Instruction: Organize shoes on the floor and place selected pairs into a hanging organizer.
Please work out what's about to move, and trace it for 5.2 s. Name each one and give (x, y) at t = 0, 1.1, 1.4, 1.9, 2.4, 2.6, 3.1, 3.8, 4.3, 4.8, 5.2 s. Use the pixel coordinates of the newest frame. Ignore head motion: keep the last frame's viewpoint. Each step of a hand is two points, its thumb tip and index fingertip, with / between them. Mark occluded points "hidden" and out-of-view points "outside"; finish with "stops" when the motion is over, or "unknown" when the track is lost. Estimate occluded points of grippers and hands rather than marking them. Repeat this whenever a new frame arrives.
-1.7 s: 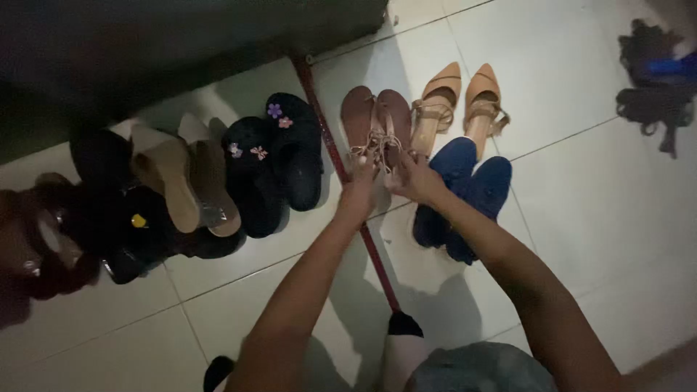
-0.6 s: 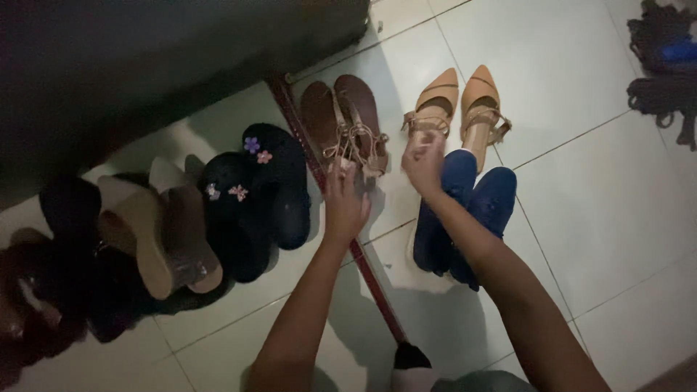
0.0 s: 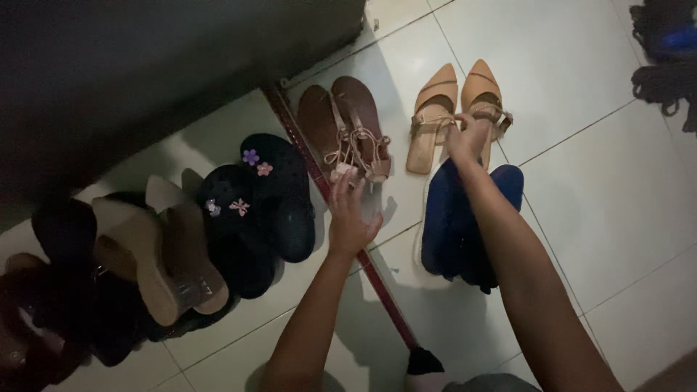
tan pointed flat: (481, 109) (481, 107) (445, 98) (425, 111) stops
navy blue sneaker: (444, 220) (444, 220) (444, 220) (444, 220) (446, 235) (446, 235) (435, 236) stops
navy blue sneaker: (498, 218) (498, 218) (498, 218) (498, 218) (490, 264) (494, 244) (487, 254) (466, 240) stops
black clog with bow charms: (236, 230) (236, 230) (236, 230) (236, 230) (236, 230) (236, 230) (236, 230) (239, 219) (220, 258) (241, 204) (163, 273)
black clog with flower charms: (279, 196) (279, 196) (279, 196) (279, 196) (279, 196) (279, 196) (279, 196) (287, 182) (282, 180) (287, 142) (303, 151)
beige mule with clear heel: (137, 259) (137, 259) (137, 259) (137, 259) (137, 259) (137, 259) (137, 259) (137, 259) (137, 259) (137, 259) (162, 231)
left hand: (377, 210)/(361, 179) (381, 215)/(365, 179) (379, 215)/(366, 178) (391, 232)/(381, 198) (441, 285)/(424, 250) (454, 290)/(428, 253) (422, 285)/(406, 249) (252, 265)/(222, 249) (154, 303)/(140, 284) (123, 312)/(101, 300) (142, 328)/(126, 316)
right hand: (449, 124)/(455, 119) (446, 123)/(468, 107) (423, 128)/(435, 97) (471, 169)/(476, 154) (484, 290)/(480, 282) (510, 263)/(512, 245) (486, 255)/(496, 221) (261, 254)/(268, 223) (256, 219)/(263, 211) (275, 181)/(281, 161) (175, 274)/(191, 236)

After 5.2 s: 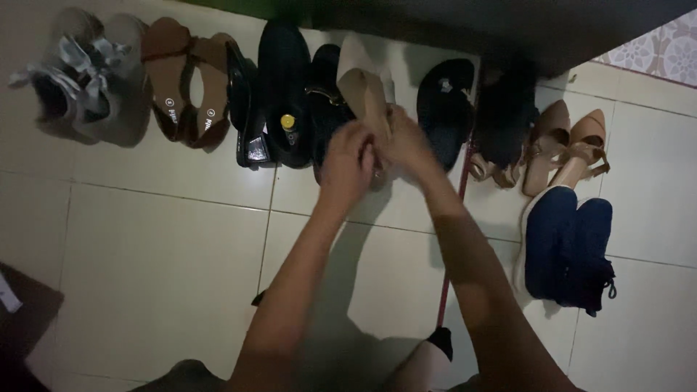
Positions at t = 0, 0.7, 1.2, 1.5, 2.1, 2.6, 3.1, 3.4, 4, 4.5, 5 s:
black clog with bow charms: (444, 111) (444, 111) (444, 111) (444, 111) (444, 111) (444, 111) (444, 111) (444, 111) (464, 106) (462, 110) (465, 114)
black clog with flower charms: (507, 112) (507, 112) (507, 112) (507, 112) (507, 112) (507, 112) (507, 112) (507, 112) (520, 102) (519, 91) (510, 110)
beige mule with clear heel: (365, 96) (470, 88) (441, 88) (413, 106) (409, 109) (413, 108) (406, 106) (413, 109) (418, 113) stops
beige mule with clear heel: (338, 119) (376, 117) (379, 113) (376, 114) (369, 108) (371, 109) (368, 107) (377, 109) (393, 108) stops
left hand: (367, 146)/(367, 128) (388, 166)/(381, 134) (389, 164)/(380, 122) (397, 160)/(373, 122) (384, 155)/(362, 120) (383, 159)/(363, 116) (387, 147)/(366, 122) (393, 146)/(386, 121) (437, 170)/(440, 144) (445, 176)/(448, 152) (442, 176)/(445, 154)
right hand: (372, 131)/(394, 114) (467, 93)/(479, 82) (442, 118)/(452, 108) (408, 134)/(422, 124) (399, 140)/(430, 119) (396, 145)/(424, 134) (386, 141)/(422, 118) (402, 136)/(425, 118) (541, 125)/(539, 128) (517, 123)/(534, 122) (477, 165)/(494, 160)

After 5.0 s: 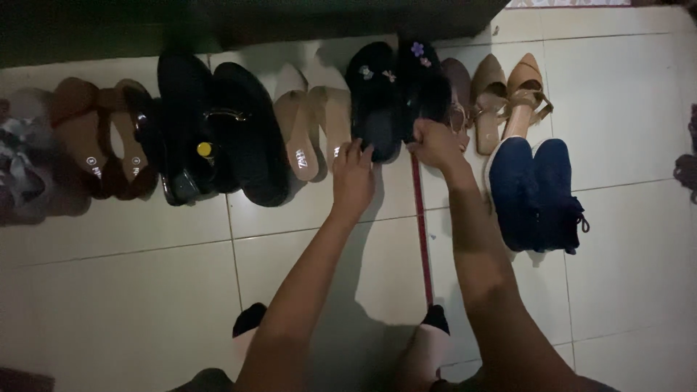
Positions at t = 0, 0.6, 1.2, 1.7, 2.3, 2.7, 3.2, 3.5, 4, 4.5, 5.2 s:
black clog with bow charms: (375, 101) (376, 102) (372, 100) (367, 96) (368, 97) (341, 110) stops
black clog with flower charms: (424, 87) (420, 89) (415, 85) (410, 78) (412, 77) (402, 87) stops
glossy black loafer with gold buckle: (159, 149) (159, 149) (159, 149) (159, 149) (159, 149) (161, 143) (163, 135) (172, 126) (158, 137) (117, 140) (124, 202)
glossy black loafer with gold buckle: (241, 124) (241, 124) (241, 124) (241, 124) (241, 124) (241, 124) (236, 115) (237, 96) (269, 73) (221, 128) (167, 189)
left hand: (373, 166)/(369, 145) (357, 168)/(350, 137) (360, 122)/(371, 97) (358, 119)/(361, 96) (362, 113)/(368, 96) (273, 21)/outside (173, 152)/(152, 141) (201, 148)/(165, 145) (184, 167)/(159, 148) (169, 184)/(125, 172) (175, 237)/(136, 224)
right hand: (408, 147)/(422, 138) (402, 150)/(413, 145) (405, 122)/(410, 110) (393, 101)/(399, 85) (384, 114)/(398, 94) (299, 122)/(324, 90) (257, 148)/(287, 95) (268, 137)/(286, 94) (303, 115)/(314, 66) (254, 169)/(259, 125) (191, 243)/(205, 195)

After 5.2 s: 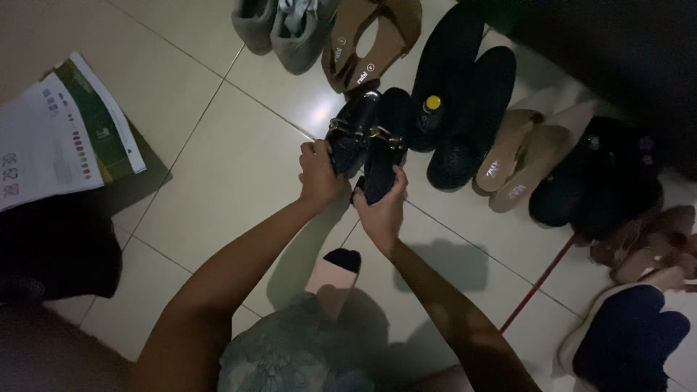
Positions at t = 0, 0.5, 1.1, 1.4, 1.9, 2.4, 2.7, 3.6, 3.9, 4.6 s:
black clog with bow charms: (572, 174) (572, 174) (572, 174) (572, 174) (572, 174) (572, 174) (572, 174) (572, 174) (572, 174) (545, 172)
black clog with flower charms: (619, 183) (619, 183) (619, 183) (619, 183) (619, 183) (619, 183) (619, 183) (619, 183) (619, 183) (589, 188)
glossy black loafer with gold buckle: (352, 131) (341, 135) (341, 126) (334, 123) (327, 123) (311, 150) stops
glossy black loafer with gold buckle: (384, 144) (374, 131) (373, 134) (364, 148) (361, 144) (349, 174) stops
black slip-on shoe with yellow sticker: (444, 76) (444, 76) (444, 76) (444, 76) (444, 76) (432, 113) (426, 107) (429, 108) (414, 105) (414, 105)
plain black slip-on shoe: (473, 118) (473, 118) (473, 118) (473, 118) (473, 118) (477, 147) (476, 143) (474, 149) (465, 145) (465, 145)
left hand: (339, 178)/(328, 149) (336, 177)/(321, 146) (333, 170)/(319, 140) (325, 169)/(315, 143) (327, 165)/(312, 140) (413, 161)/(419, 135) (436, 182)/(445, 151) (459, 183)/(472, 152) (575, 151)/(614, 121) (504, 235)/(526, 213)
right hand: (355, 192)/(395, 166) (349, 173)/(385, 150) (340, 178)/(381, 155) (333, 189)/(373, 168) (329, 191)/(364, 161) (434, 182)/(450, 165) (443, 208)/(453, 195) (481, 204)/(490, 192) (606, 208)/(613, 195) (544, 245)/(559, 230)

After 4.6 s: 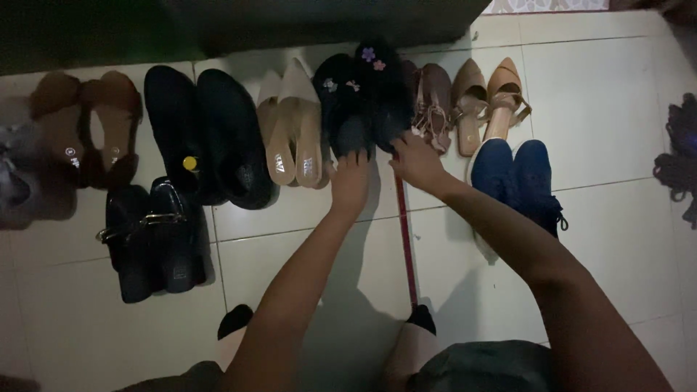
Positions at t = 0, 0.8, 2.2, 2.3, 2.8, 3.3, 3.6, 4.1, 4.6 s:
navy blue sneaker: (492, 180) (492, 180) (490, 177) (492, 175) (512, 158) (476, 107) (513, 61) outside outside
black clog with bow charms: (343, 107) (353, 110) (357, 115) stops
black clog with flower charms: (384, 96) (398, 106) (422, 97) stops
left hand: (360, 181)/(361, 150) (371, 193)/(375, 158) (439, 200)/(452, 175) (440, 199)/(452, 174) (458, 195)/(452, 156) (456, 118)/(430, 98) (453, 72)/(443, 48) outside outside
right hand: (391, 167)/(394, 145) (403, 171)/(402, 163) (500, 198)/(514, 180) (504, 198)/(516, 183) (543, 168)/(542, 157) (543, 141)/(548, 108) (570, 192)/(654, 63) outside outside

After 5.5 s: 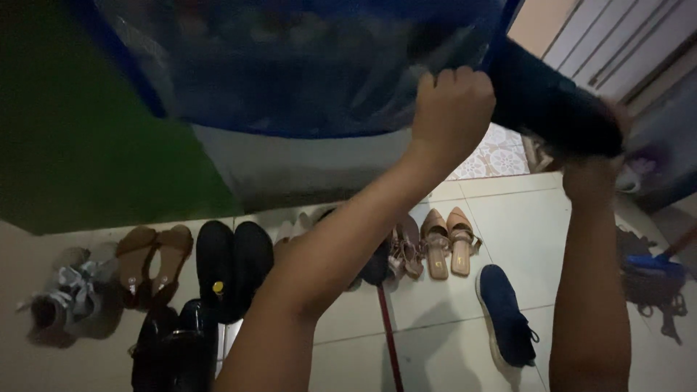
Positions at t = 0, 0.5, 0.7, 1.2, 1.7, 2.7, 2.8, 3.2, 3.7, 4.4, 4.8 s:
navy blue sneaker: (539, 96) (415, 69) (385, 61) (370, 59) (349, 74) hidden hidden hidden hidden hidden hidden
navy blue sneaker: (505, 315) (505, 315) (505, 315) (505, 315) (505, 315) (505, 315) (505, 315) (502, 298) (499, 291) (468, 205) (437, 107)
left hand: (473, 91)/(472, 97) (467, 99)/(467, 103) (476, 99)/(468, 99) (465, 95)/(460, 95) (460, 89)/(460, 86) (457, 235)/(466, 212) (454, 252)/(463, 231) (448, 287)/(457, 271) (449, 292)/(454, 275) (440, 234)/(407, 204) (398, 168)/(328, 86)
right hand: (553, 142)/(577, 111) (495, 73)/(488, 57) (471, 67)/(465, 48) (479, 67)/(459, 59) (458, 83)/(454, 66) (507, 197)/(504, 186) (516, 233)/(520, 224) (514, 325)/(514, 296) (513, 313)/(512, 299) (482, 215)/(486, 225) (450, 150)/(453, 144)

